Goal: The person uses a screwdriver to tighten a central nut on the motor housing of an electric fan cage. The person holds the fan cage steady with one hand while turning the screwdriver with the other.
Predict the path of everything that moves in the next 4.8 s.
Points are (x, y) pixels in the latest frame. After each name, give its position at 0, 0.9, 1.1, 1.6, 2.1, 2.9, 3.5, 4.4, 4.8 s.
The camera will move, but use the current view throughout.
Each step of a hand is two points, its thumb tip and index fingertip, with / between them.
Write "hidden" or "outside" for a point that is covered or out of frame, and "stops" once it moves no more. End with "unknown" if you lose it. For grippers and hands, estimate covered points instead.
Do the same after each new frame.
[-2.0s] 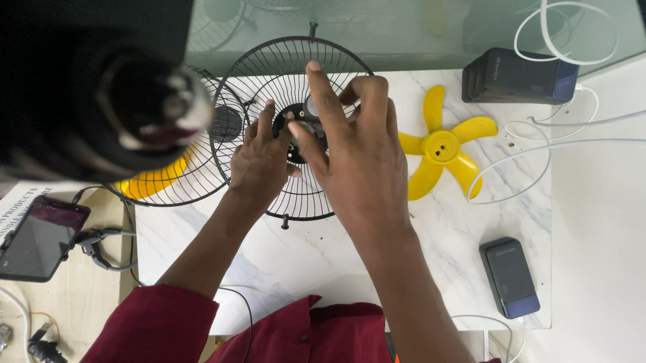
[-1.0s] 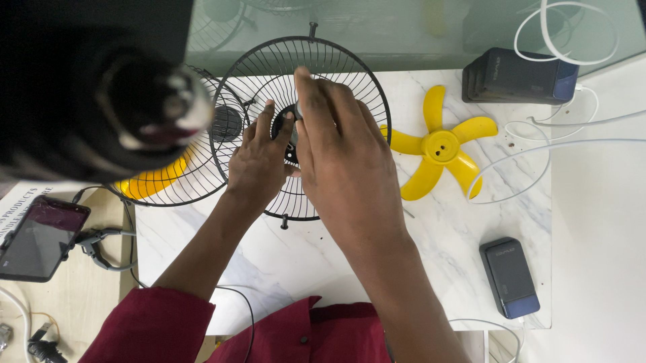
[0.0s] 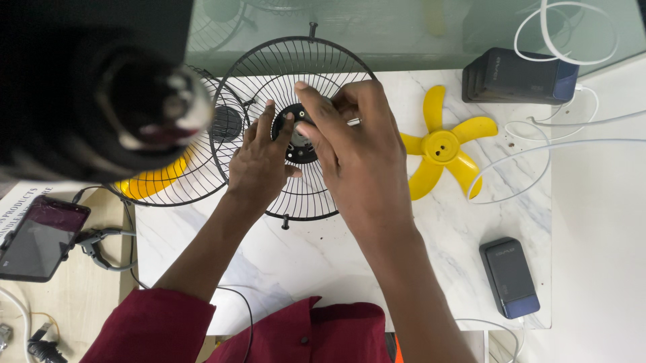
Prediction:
red and black screwdriver: (313, 112) (316, 117) (328, 102) (320, 106) (315, 114) (334, 114) (318, 118) (334, 119) (327, 121)
right hand: (299, 130)/(298, 84) (298, 131)/(311, 88) (314, 123)/(314, 83) (311, 125)/(308, 83) (309, 130)/(316, 85) (331, 131)/(335, 89) (314, 135)/(311, 94) (320, 132)/(322, 94) (316, 135)/(318, 98)

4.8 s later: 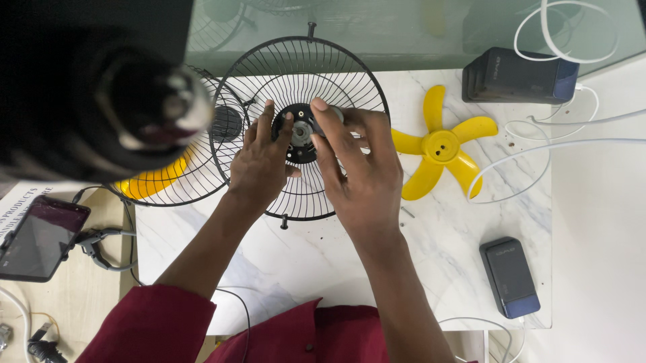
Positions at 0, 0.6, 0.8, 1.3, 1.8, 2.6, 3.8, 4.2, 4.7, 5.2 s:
red and black screwdriver: (327, 121) (330, 122) (314, 129) (317, 143) (322, 140) (323, 140) (326, 120) (324, 119) (325, 114) (331, 107)
right hand: (316, 135)/(318, 99) (321, 142)/(314, 111) (301, 144)/(291, 118) (306, 160)/(291, 134) (308, 159)/(301, 130) (321, 159)/(317, 118) (320, 133)/(319, 81) (320, 131)/(316, 81) (317, 127)/(315, 78) (333, 120)/(329, 75)

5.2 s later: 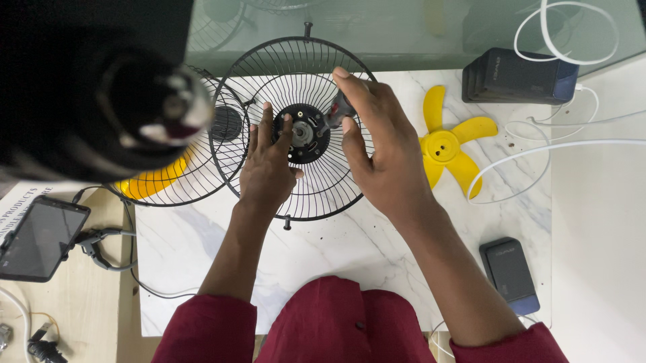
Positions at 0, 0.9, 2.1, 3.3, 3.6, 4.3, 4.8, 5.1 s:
red and black screwdriver: (340, 109) (323, 115) (323, 117) (334, 105) (327, 94) (305, 122) (310, 138) (313, 136)
left hand: (302, 176)/(290, 116) (303, 179)/(292, 116) (304, 179)/(291, 115) (303, 179)/(291, 115) (305, 177)/(292, 113) (316, 139)/(312, 111) (319, 150)/(318, 120) (325, 149)/(325, 118)
right hand: (341, 122)/(339, 77) (328, 128)/(315, 84) (312, 126)/(307, 83) (322, 117)/(327, 76) (311, 122)/(310, 89) (305, 147)/(298, 106) (300, 151)/(303, 112) (309, 155)/(308, 112)

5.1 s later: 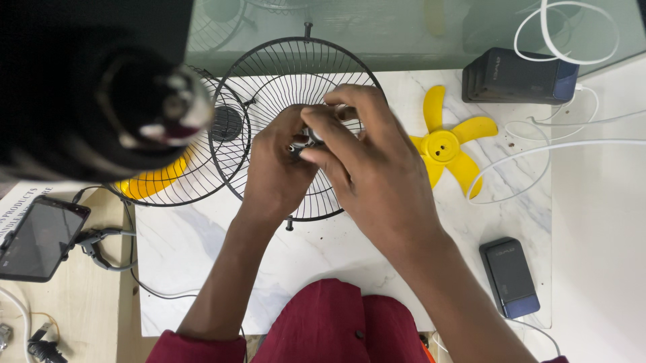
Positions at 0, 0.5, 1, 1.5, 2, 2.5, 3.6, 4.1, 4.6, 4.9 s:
red and black screwdriver: (311, 136) (314, 135) (317, 119) (317, 123) (317, 117) (309, 123) (320, 119) (317, 121) (313, 124) (311, 125)
left hand: (323, 149)/(324, 118) (314, 148)/(312, 112) (316, 143)/(321, 100) (319, 138)/(317, 101) (322, 138)/(316, 103) (316, 141)/(316, 107) (316, 142)/(315, 109) (323, 145)/(322, 106) (316, 148)/(319, 111) (309, 148)/(310, 112)
right hand: (307, 155)/(306, 112) (302, 147)/(307, 106) (318, 134)/(317, 95) (312, 140)/(314, 97) (310, 133)/(303, 96) (316, 147)/(307, 106) (329, 152)/(303, 110) (307, 143)/(301, 102) (331, 161)/(305, 112) (321, 154)/(289, 118)

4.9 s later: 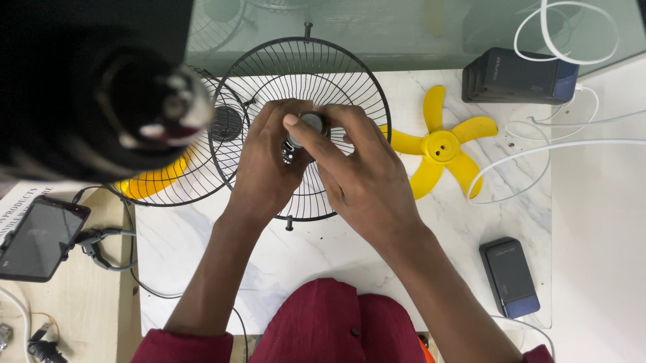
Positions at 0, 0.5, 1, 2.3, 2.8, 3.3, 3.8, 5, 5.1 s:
red and black screwdriver: (310, 126) (385, 119) (333, 150) (270, 101) (279, 99) (283, 101) (286, 101) (277, 108) (281, 108)
left hand: (309, 149)/(309, 112) (315, 164)/(314, 149) (321, 177)/(309, 187) (285, 131)/(293, 151) (287, 132)/(290, 151) (289, 134)/(291, 152) (291, 134)/(291, 153) (288, 141)/(284, 167) (288, 143)/(288, 167)
right hand: (320, 155)/(288, 119) (403, 121)/(432, 88) (367, 125)/(369, 109) (323, 138)/(331, 131) (329, 140)/(327, 125) (330, 134)/(329, 124) (326, 145)/(327, 132) (338, 127)/(340, 119) (330, 113)/(335, 107)

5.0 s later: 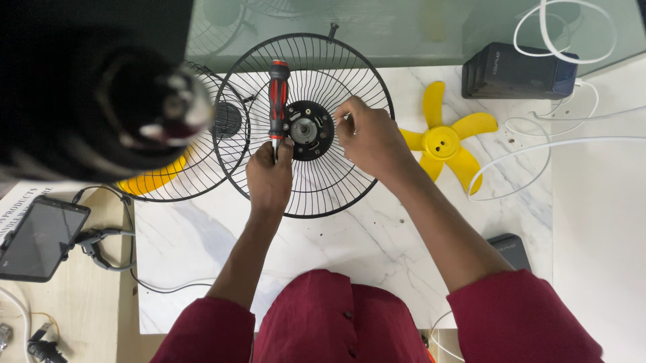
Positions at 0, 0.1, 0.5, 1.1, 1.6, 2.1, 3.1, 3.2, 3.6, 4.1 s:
red and black screwdriver: (278, 108) (282, 107) (331, 125) (400, 114) (388, 107) (375, 107) (350, 111) (356, 106) (341, 109) (340, 107)
left hand: (288, 141)/(284, 166) (288, 142)/(288, 167) (329, 161)/(317, 178) (327, 172)/(316, 133) (320, 161)/(322, 140) (316, 164)/(322, 140) (318, 165)/(324, 141) (319, 164)/(324, 141) stops
right hand: (339, 127)/(341, 119) (331, 113)/(336, 107) (327, 110)/(358, 56) (407, 96)/(443, 64) (391, 99)/(434, 66) (372, 108)/(409, 70) (346, 112)/(357, 76) (351, 115)/(374, 64) (335, 127)/(343, 78) (349, 121)/(342, 72)

